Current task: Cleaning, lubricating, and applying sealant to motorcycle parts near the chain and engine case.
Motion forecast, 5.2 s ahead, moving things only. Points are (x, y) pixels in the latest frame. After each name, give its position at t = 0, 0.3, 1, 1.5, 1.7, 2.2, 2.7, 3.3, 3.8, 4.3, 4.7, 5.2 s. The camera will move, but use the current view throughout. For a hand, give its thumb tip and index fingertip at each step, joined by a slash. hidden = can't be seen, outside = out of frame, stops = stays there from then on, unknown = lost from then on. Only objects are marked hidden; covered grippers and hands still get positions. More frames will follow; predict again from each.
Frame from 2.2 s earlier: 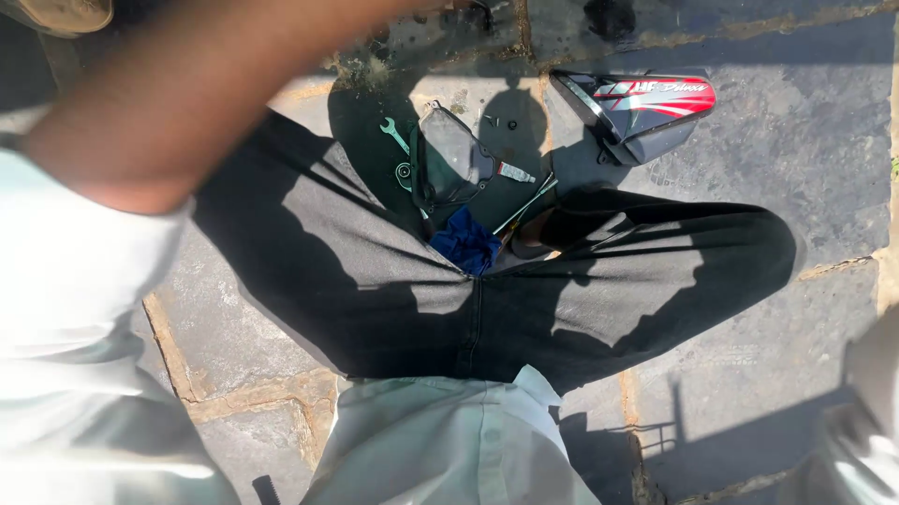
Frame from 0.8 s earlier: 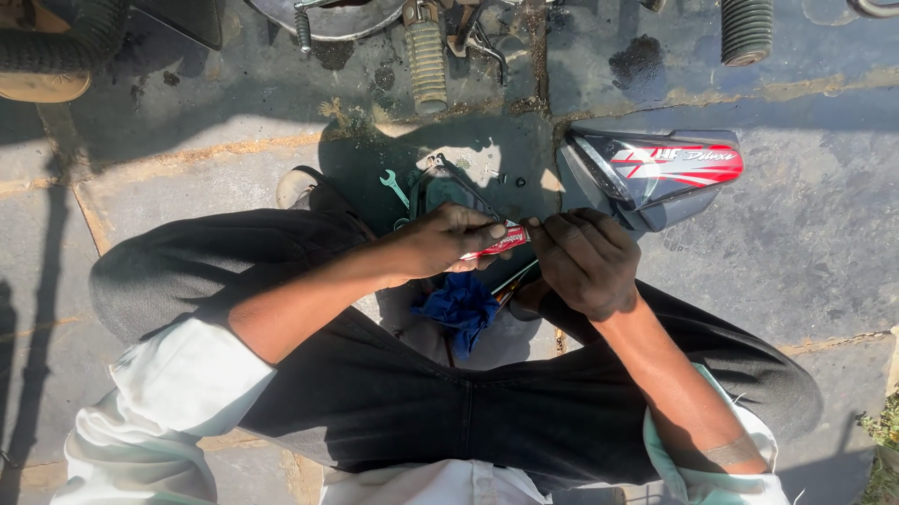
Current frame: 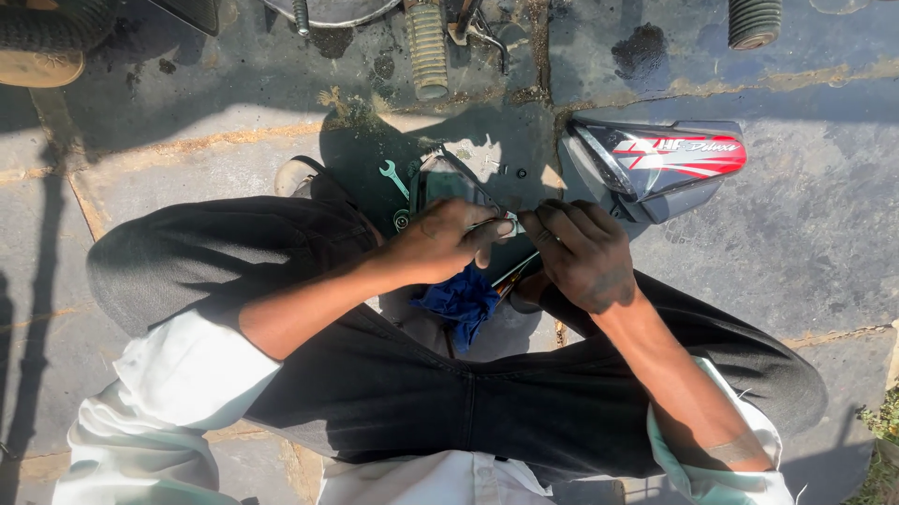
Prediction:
red and white sealant tube: (494, 226) (501, 223) (496, 228) (496, 228) (497, 245) (506, 262) (503, 254) (508, 240) (700, 164) (664, 190) (657, 187) (677, 149)
small white tube cap: (520, 224) (529, 224) (532, 231) (536, 235) (544, 238) (567, 245) (539, 261) hidden hidden hidden hidden hidden
left hand: (507, 231)/(500, 233) (508, 234)/(509, 222) (516, 232)/(501, 256) (516, 240)/(520, 244) (514, 245)/(517, 265) (508, 277)/(531, 282) (515, 265)/(527, 280) (524, 238)/(538, 251) (529, 228)/(526, 209) (506, 202)/(506, 201) (506, 188)/(507, 183) (510, 164)/(510, 148)
right hand: (534, 238)/(521, 217) (526, 241)/(524, 219) (539, 258)/(530, 240) (538, 252)/(530, 235) (569, 247)/(556, 250) (570, 252)/(573, 238) (554, 263)/(544, 247) (560, 239)/(542, 222) (762, 147)/(719, 148) (676, 155)/(661, 159) (655, 162)/(648, 159) (651, 149)/(658, 150)

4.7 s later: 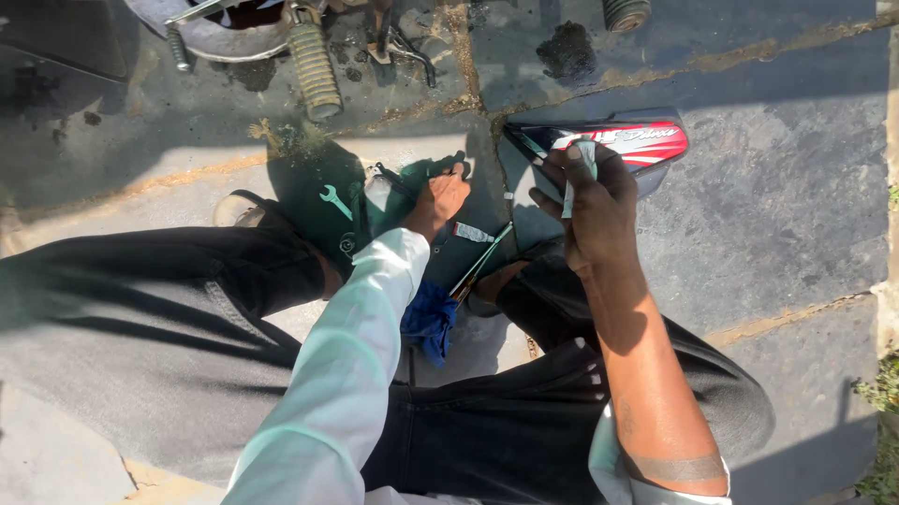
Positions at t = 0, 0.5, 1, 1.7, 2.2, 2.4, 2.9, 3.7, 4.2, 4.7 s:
red and white sealant tube: (577, 175) (573, 137) (502, 149) (449, 217) (449, 217) (446, 217) (450, 220) (441, 229) (446, 223) (447, 223)
small black ring seal: hidden hidden (365, 205) (383, 221) (385, 222) (382, 222) (386, 219) stops
left hand: (462, 184)/(463, 179) (417, 166)/(419, 149) (378, 219)/(373, 195) (381, 236)/(379, 207) (383, 241)/(382, 211) (383, 239)/(381, 211) (380, 233)/(377, 212) (383, 234)/(390, 208) stops
right hand: (571, 150)/(567, 146) (547, 139)/(555, 139) (485, 160)/(479, 142) (414, 218)/(425, 201) (411, 217)/(421, 223) (407, 217)/(417, 223) (412, 221)/(421, 221) (399, 224)/(414, 222) (406, 220)/(417, 221) (407, 219)/(416, 219)

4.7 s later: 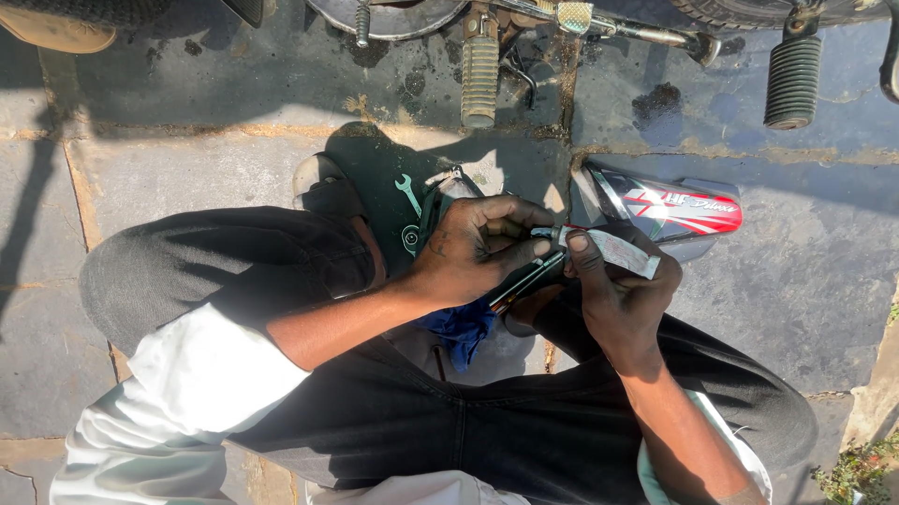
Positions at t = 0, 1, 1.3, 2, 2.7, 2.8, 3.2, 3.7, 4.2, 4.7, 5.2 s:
red and white sealant tube: (615, 251) (614, 250) (616, 252) (614, 252) (617, 252) (617, 252) (616, 254) (612, 257) (609, 246) (628, 218) (631, 220)
left hand: (546, 251)/(553, 224) (544, 247)/(555, 214) (548, 253)/(551, 229) (544, 250)/(553, 225) (543, 242)/(548, 224) (543, 241)/(549, 224) (541, 235)/(547, 220) (540, 233)/(547, 216) (542, 228)/(547, 215) (544, 230)/(550, 214) (535, 241)/(529, 224)
right hand: (575, 239)/(574, 241) (574, 238)/(577, 237) (576, 238)/(576, 238) (573, 240)/(577, 242) (578, 239)/(582, 241) (578, 239)/(583, 241) (578, 240)/(580, 243) (573, 245)/(575, 244) (575, 234)/(576, 238) (609, 204)/(597, 212) (611, 206)/(600, 210)

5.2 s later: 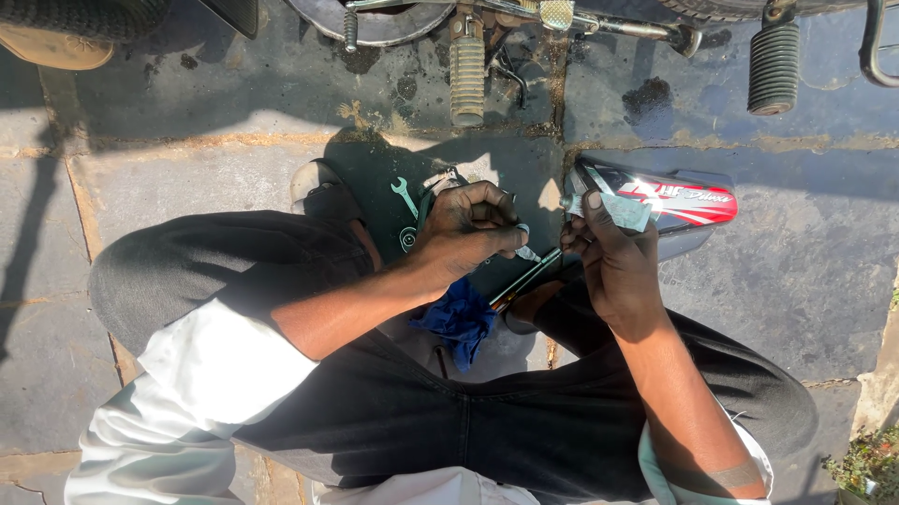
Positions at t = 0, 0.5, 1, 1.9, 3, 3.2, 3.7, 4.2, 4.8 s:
red and white sealant tube: (614, 210) (612, 217) (597, 236) (589, 233) (554, 249) stops
small black ring seal: (521, 231) (522, 224) (524, 222) (525, 222) (538, 184) (542, 193) (539, 194) (487, 301) (458, 344)
left hand: (524, 237)/(518, 221) (526, 232)/(522, 193) (528, 231)/(522, 190) (525, 227)/(519, 189) (531, 199)/(522, 120) (528, 205)/(526, 110) (522, 203)/(526, 107) (465, 315)/(586, 156) (445, 351)/(585, 190)
right hand: (596, 199)/(586, 204) (583, 210)/(578, 215) (563, 226)/(565, 238) (558, 218)/(559, 228) (581, 151)/(588, 126) (568, 192)/(590, 141) (537, 208)/(559, 174) (500, 315)/(559, 300) (464, 365)/(467, 382)

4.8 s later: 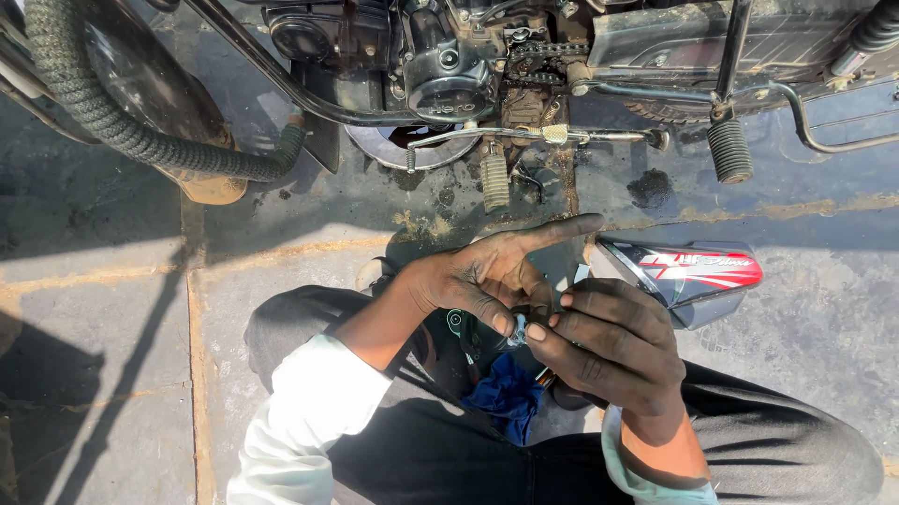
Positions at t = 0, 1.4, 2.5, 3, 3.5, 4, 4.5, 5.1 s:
small black ring seal: (518, 330) (521, 43) (519, 28) stops
left hand: (510, 334)/(592, 226) (462, 272)/(489, 220) (463, 284)/(502, 230) (467, 286)/(505, 231) (467, 284)/(505, 232) (467, 290)/(504, 233) (468, 281)/(507, 237) (469, 282)/(509, 239)
right hand: (524, 342)/(529, 342) (535, 56)/(541, 55) (531, 41)/(533, 46) (533, 43)/(541, 44) (540, 45)/(540, 45) (541, 44)/(542, 62) (539, 45)/(549, 67) (528, 45)/(541, 70)

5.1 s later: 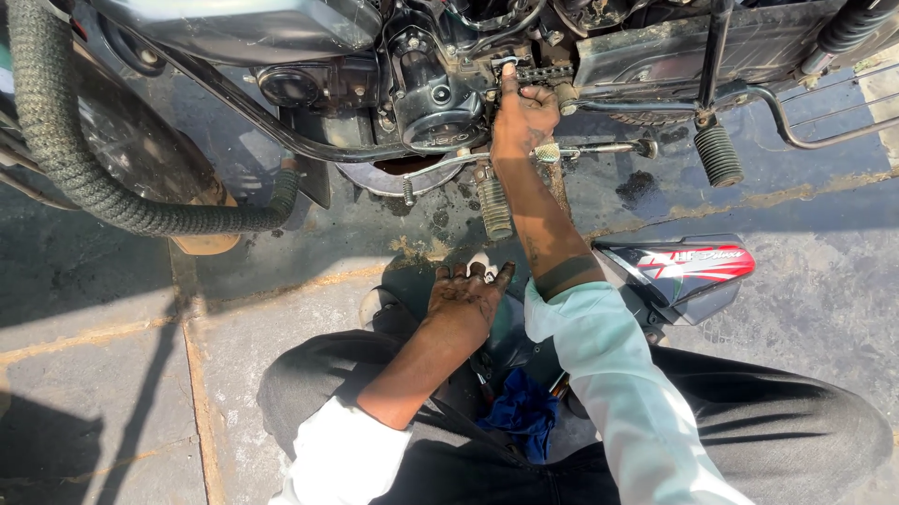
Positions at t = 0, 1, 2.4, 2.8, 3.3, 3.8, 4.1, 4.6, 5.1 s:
small black ring seal: (507, 63) (548, 106) stops
left hand: (476, 309)/(511, 262) (488, 342)/(518, 277) (487, 346)/(509, 306) (486, 348)/(508, 307) (487, 348)/(509, 306) (491, 343)/(511, 307) (489, 342)/(510, 308) (491, 338)/(507, 309) (484, 346)/(509, 311)
right hand: (508, 70)/(523, 92) (543, 210)/(547, 206) (502, 118)/(526, 71) (505, 119)/(522, 72) (504, 126)/(516, 81) (516, 110)/(537, 81) (506, 104)/(535, 75) (501, 103)/(525, 81) (503, 102)/(528, 81)

